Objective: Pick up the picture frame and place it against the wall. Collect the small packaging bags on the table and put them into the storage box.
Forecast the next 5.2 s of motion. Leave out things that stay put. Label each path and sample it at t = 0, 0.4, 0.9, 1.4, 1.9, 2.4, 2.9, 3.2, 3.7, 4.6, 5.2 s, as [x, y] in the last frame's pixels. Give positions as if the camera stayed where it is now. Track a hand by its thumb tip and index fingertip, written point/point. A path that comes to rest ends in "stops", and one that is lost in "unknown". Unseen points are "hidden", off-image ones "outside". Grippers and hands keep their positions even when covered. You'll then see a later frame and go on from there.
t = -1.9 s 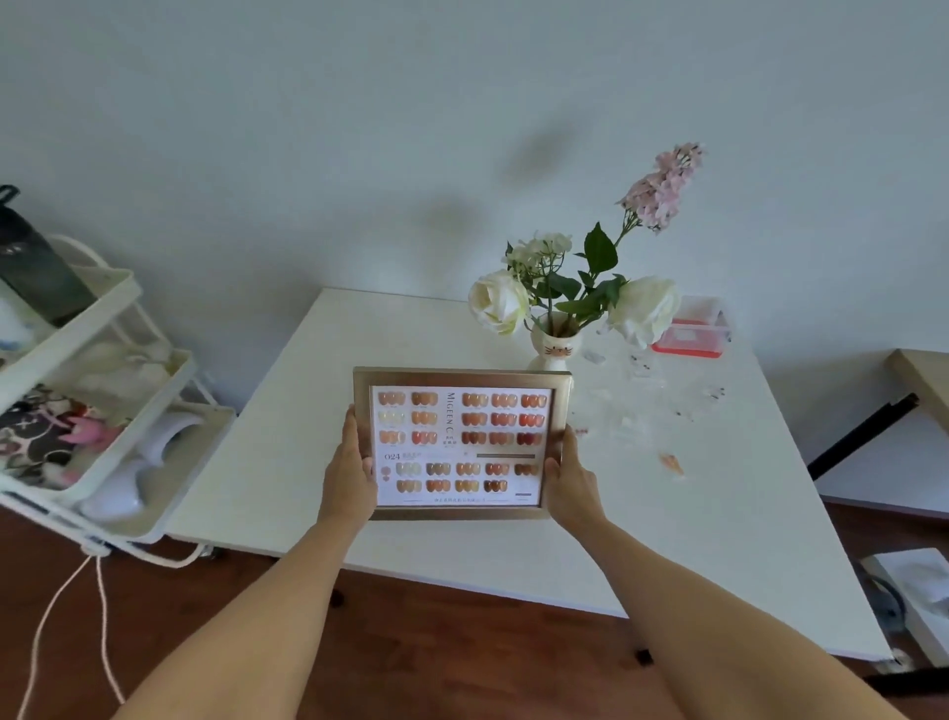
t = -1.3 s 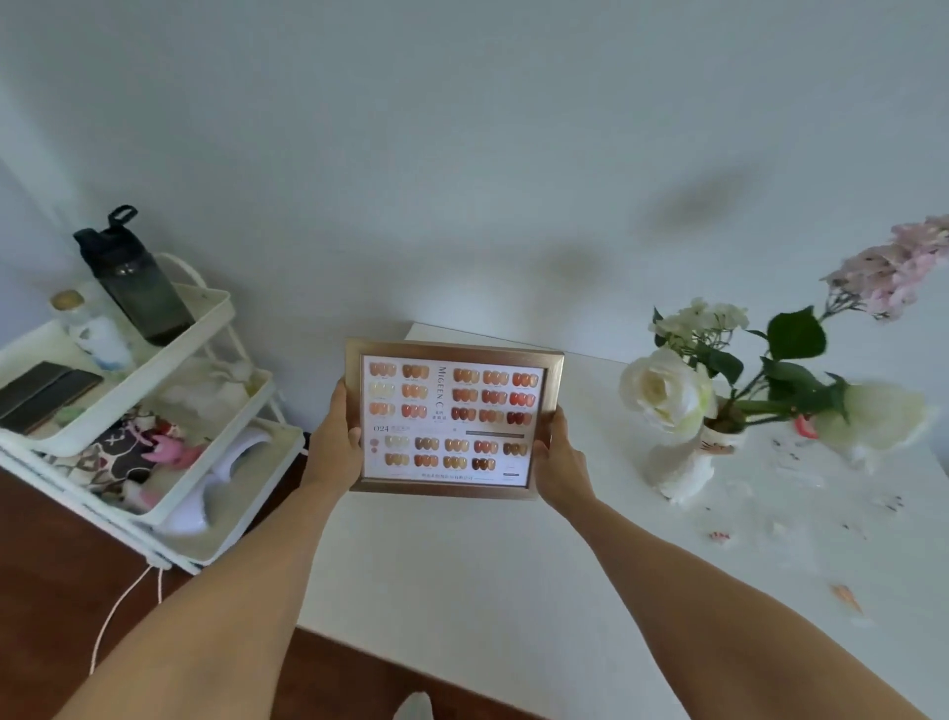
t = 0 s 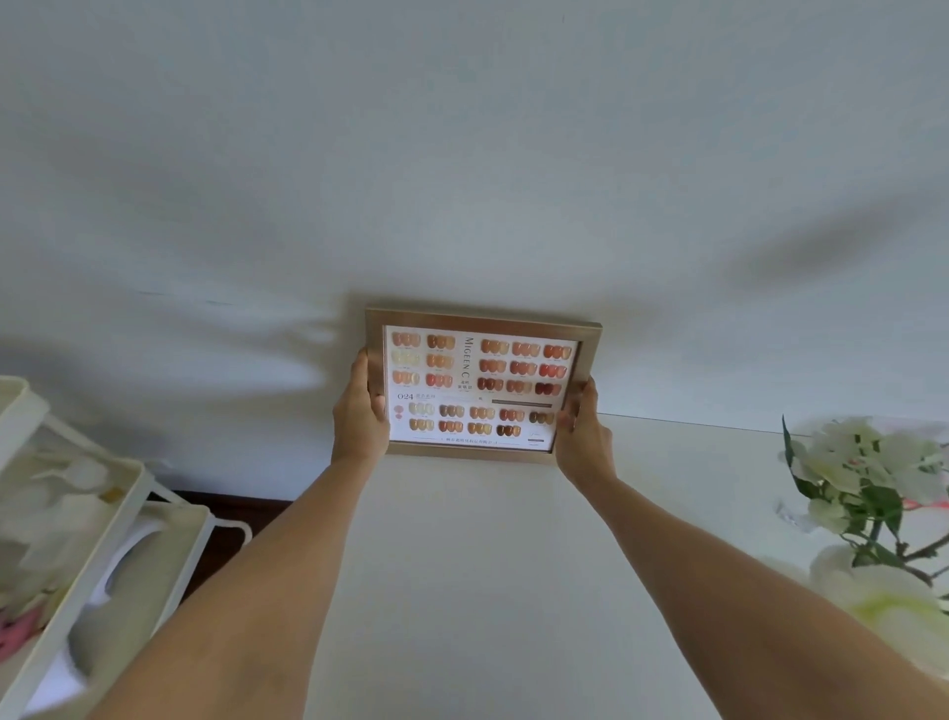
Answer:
small clear bag of white pieces: [910, 678] [910, 678] [910, 678] [910, 678] [910, 678] [910, 678] [917, 675] [921, 673] [927, 670] outside hidden
left hand: [374, 395]/[361, 351] [375, 384]/[363, 339] [385, 386]/[344, 342] [446, 502]/[421, 438] outside/[655, 667] outside outside/[934, 663] [931, 693]/[909, 670] [912, 654]/[885, 617] outside outside
right hand: [568, 412]/[573, 382] [562, 406]/[568, 374] [553, 412]/[602, 377] [576, 543]/[614, 486] outside outside outside outside outside outside outside

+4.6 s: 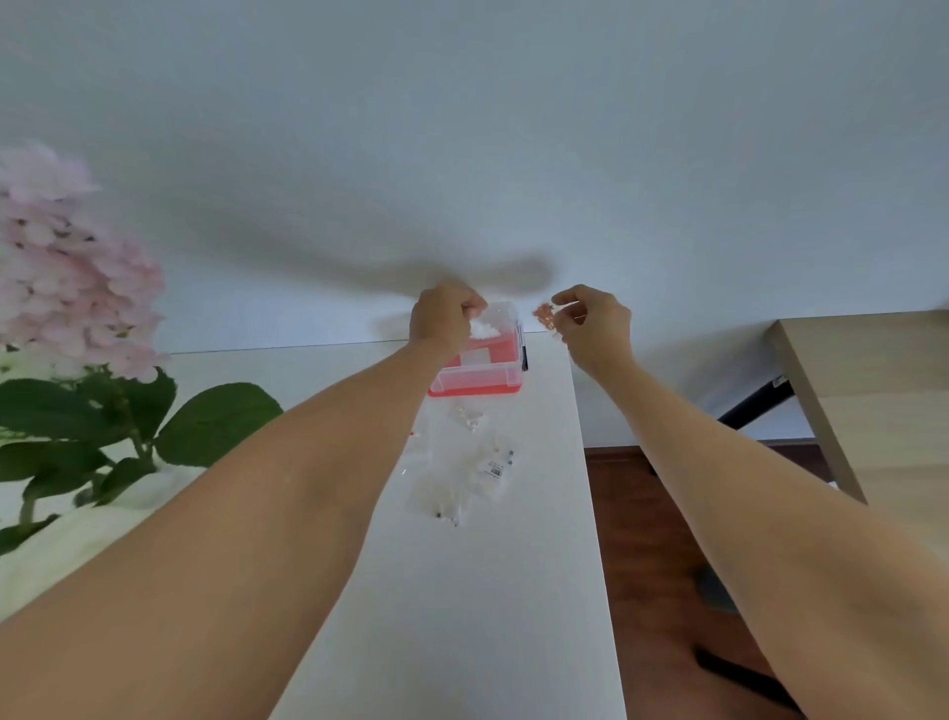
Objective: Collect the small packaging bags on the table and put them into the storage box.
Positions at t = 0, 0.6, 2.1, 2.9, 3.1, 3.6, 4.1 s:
small bag of orange pieces: [546, 315] [484, 328] hidden hidden hidden hidden hidden
small bag of dark beads: [497, 463] [497, 463] [516, 382] [494, 308] [482, 343] stops
small clear bag of dark studs: [445, 508] [445, 508] [440, 472] [454, 320] hidden hidden hidden
small bag of gray pieces: [337, 427] [337, 427] [337, 427] [337, 427] [337, 427] [337, 427] [359, 441]
small bag of cream pieces: [467, 416] [467, 416] [467, 416] [467, 416] [467, 416] [467, 416] [483, 442]
left hand: [454, 313]/[477, 312] [442, 356]/[451, 333] [432, 475]/[425, 476] [442, 339]/[446, 318] [400, 358]/[391, 338] [349, 450]/[353, 438] [352, 446]/[350, 423]
right hand: [572, 317]/[557, 309] [497, 324]/[493, 316] [532, 381]/[525, 364] [527, 295]/[523, 290] [515, 301]/[525, 288] [472, 438]/[465, 411] [493, 452]/[482, 424]

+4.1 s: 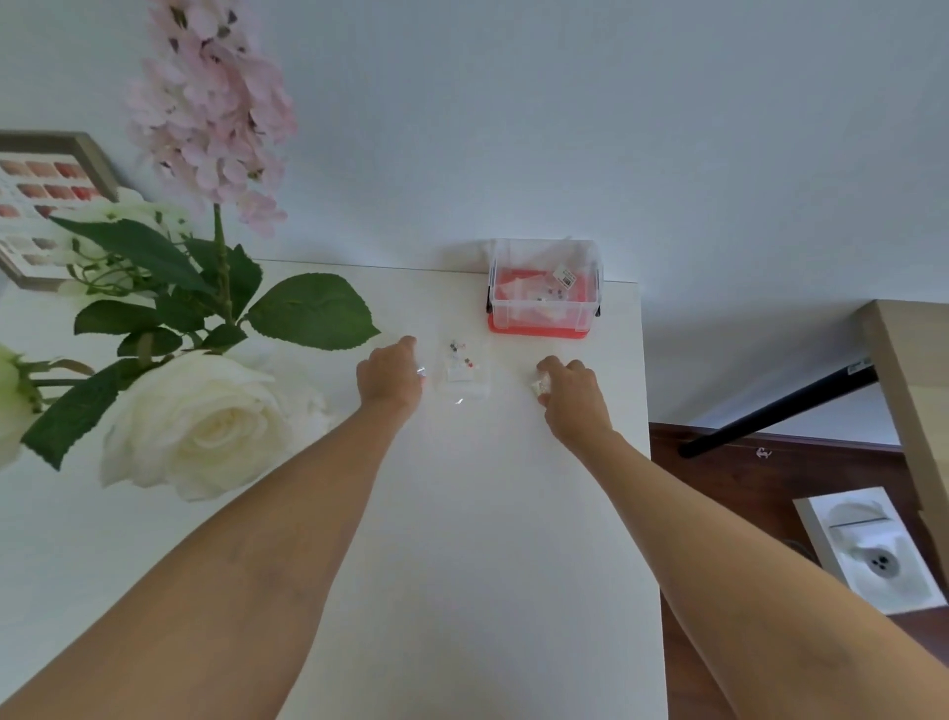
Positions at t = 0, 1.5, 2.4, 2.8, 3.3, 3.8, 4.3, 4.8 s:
small bag of multicolored gems: [463, 361] [463, 361] [463, 361] [482, 425] [501, 452] [537, 444] [671, 302] [621, 217]
small bag of silver pieces: [387, 421] [387, 421] [387, 421] [416, 477] [343, 481] [366, 460] [505, 248] [543, 264]
small bag of red gems: [334, 486] [334, 486] [334, 486] [334, 486] [329, 471] [360, 447] [501, 264] [540, 277]
left hand: [412, 369]/[411, 347] [520, 261]/[503, 241] [398, 446]/[398, 412] [410, 478]/[412, 454] [355, 483]/[308, 482] [359, 484]/[337, 464] [484, 286]/[479, 249] [499, 274]/[522, 242]
right hand: [554, 395]/[545, 365] [588, 261]/[599, 250] [477, 408]/[470, 377] [494, 438]/[510, 406] [508, 458]/[539, 421] [552, 439]/[558, 424] [689, 317]/[685, 302] [650, 234]/[641, 215]

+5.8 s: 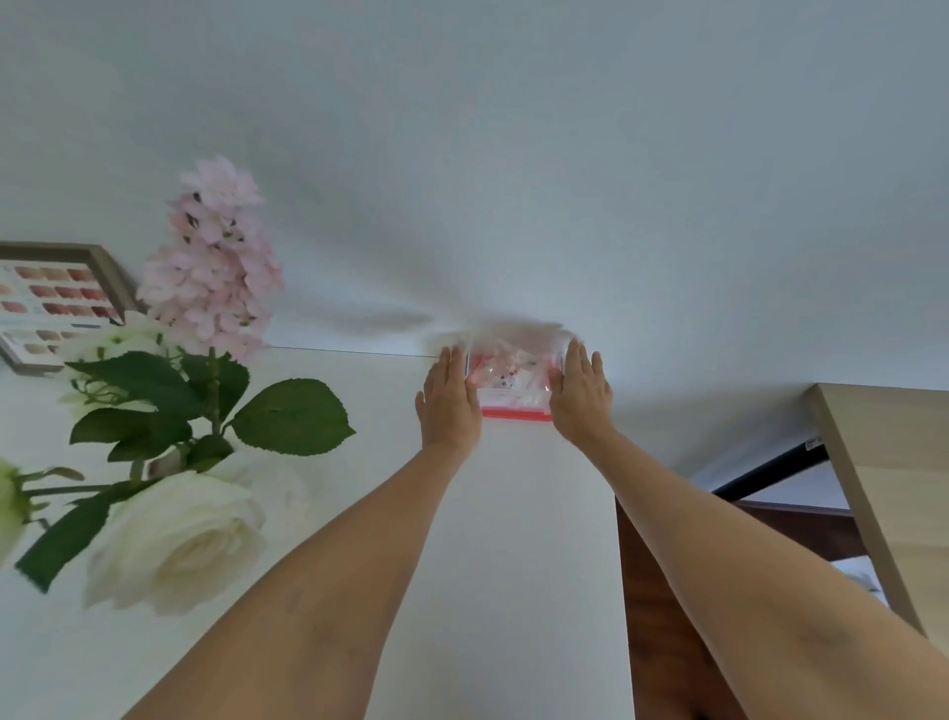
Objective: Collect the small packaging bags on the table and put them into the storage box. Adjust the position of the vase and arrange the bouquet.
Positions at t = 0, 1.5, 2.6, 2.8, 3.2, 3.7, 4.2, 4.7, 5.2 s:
white cat vase: hidden [232, 507] [239, 441] [246, 417] [252, 378] [249, 373] [191, 402] stops
white and pink flower bouquet: [171, 408] [171, 408] [196, 357] [214, 325] [238, 276] [245, 274] [254, 281] [257, 277] [248, 257]
left hand: [465, 378]/[455, 346] [181, 583]/[181, 540] [237, 476]/[228, 442] [246, 450]/[237, 417] [257, 411]/[247, 380] [258, 401]/[248, 370] [166, 423]/[164, 396] outside/[81, 311] outside/[113, 239]
right hand: [558, 368]/[578, 343] [287, 577]/[305, 524] [271, 477]/[286, 440] [279, 451]/[292, 415] [288, 411]/[302, 378] [287, 403]/[305, 373] [304, 433]/[329, 408] [235, 366]/[261, 369] [171, 286]/[147, 284]

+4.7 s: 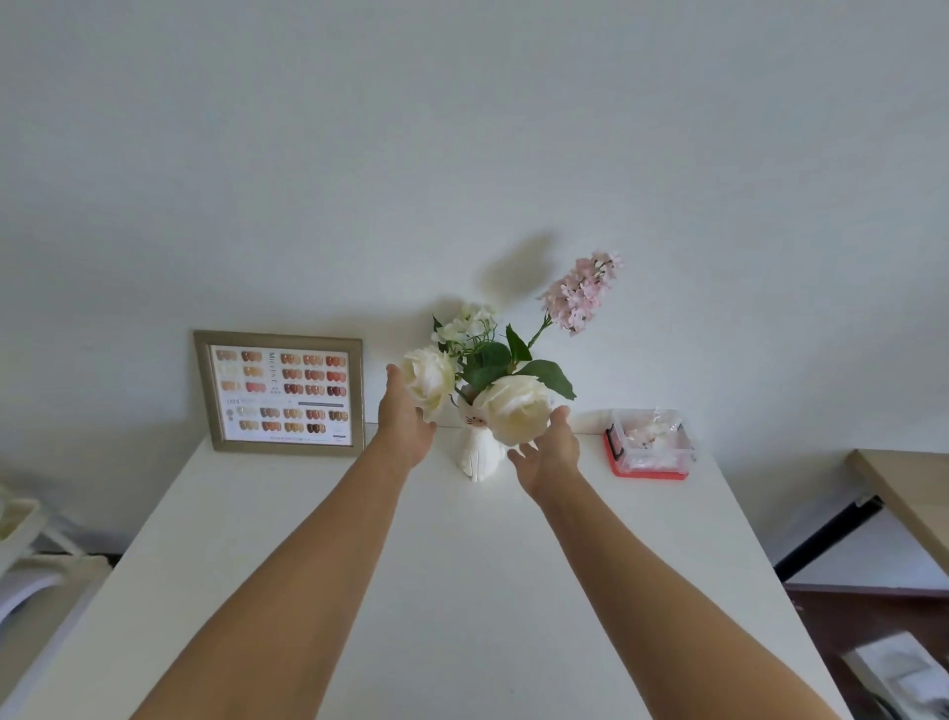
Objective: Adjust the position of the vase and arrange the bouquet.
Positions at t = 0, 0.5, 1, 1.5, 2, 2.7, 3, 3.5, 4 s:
white and pink flower bouquet: [497, 361] [497, 346] [495, 359] [492, 362] [480, 355] [479, 369] stops
left hand: [397, 364]/[419, 376] [425, 312]/[457, 328] [470, 351]/[406, 332] [485, 392]/[405, 339] [493, 376]/[413, 331] [389, 375]/[423, 360] [392, 363]/[432, 350] [392, 363]/[429, 349] [375, 379]/[398, 373]
right hand: [556, 407]/[539, 418] [525, 354]/[504, 353] [531, 375]/[543, 378] [517, 349]/[523, 343] [491, 337]/[498, 341] [489, 352]/[496, 355] [482, 361]/[489, 365] [488, 362]/[493, 363] [496, 374]/[498, 364]

